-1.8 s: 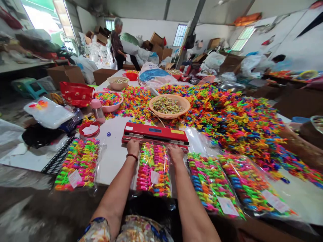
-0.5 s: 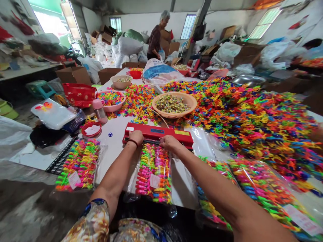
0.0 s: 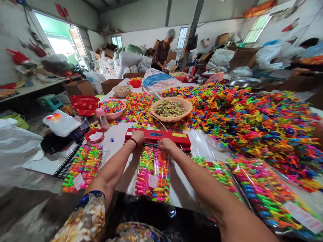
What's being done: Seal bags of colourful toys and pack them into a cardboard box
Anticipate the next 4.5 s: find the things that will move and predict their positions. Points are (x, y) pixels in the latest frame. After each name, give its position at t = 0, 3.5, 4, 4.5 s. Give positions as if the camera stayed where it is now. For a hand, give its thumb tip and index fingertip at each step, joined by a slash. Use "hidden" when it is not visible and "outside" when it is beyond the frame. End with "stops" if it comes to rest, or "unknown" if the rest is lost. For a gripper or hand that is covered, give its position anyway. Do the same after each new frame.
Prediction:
bag of pink and green toys: (153, 173) (105, 171) stops

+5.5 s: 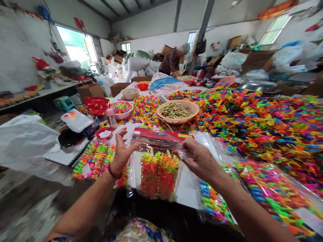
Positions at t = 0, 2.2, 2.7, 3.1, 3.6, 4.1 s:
right hand: (178, 151)/(182, 152) (174, 152)/(174, 156) (167, 140)/(170, 141) (165, 145)/(167, 147) (165, 148)/(167, 149) (165, 148)/(167, 150)

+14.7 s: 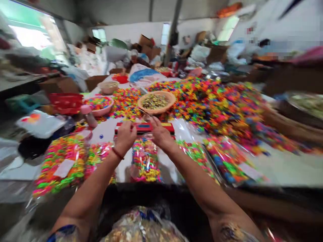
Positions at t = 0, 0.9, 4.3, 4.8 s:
bag of pink, blue and yellow toys: (145, 160) (145, 160) (152, 164) outside
left hand: (134, 128)/(133, 130) (201, 215)/outside unknown
right hand: (151, 136)/(149, 120) (202, 223)/(193, 224) (162, 166)/(159, 164) outside

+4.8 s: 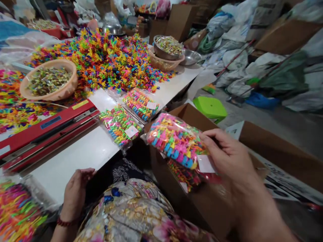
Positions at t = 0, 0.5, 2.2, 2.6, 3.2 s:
bag of pink, blue and yellow toys: (178, 143) (166, 143) (164, 141) (164, 141) hidden
bag of multicoloured toys: (141, 104) (141, 104) (185, 130) (181, 130) (174, 130)
left hand: (81, 169)/(90, 171) (90, 163)/(90, 167) (95, 159)/(93, 165) (93, 160)/(93, 165) (93, 160)/(95, 165)
right hand: (200, 136)/(198, 138) (169, 139)/(171, 143) (192, 125)/(193, 127) unknown

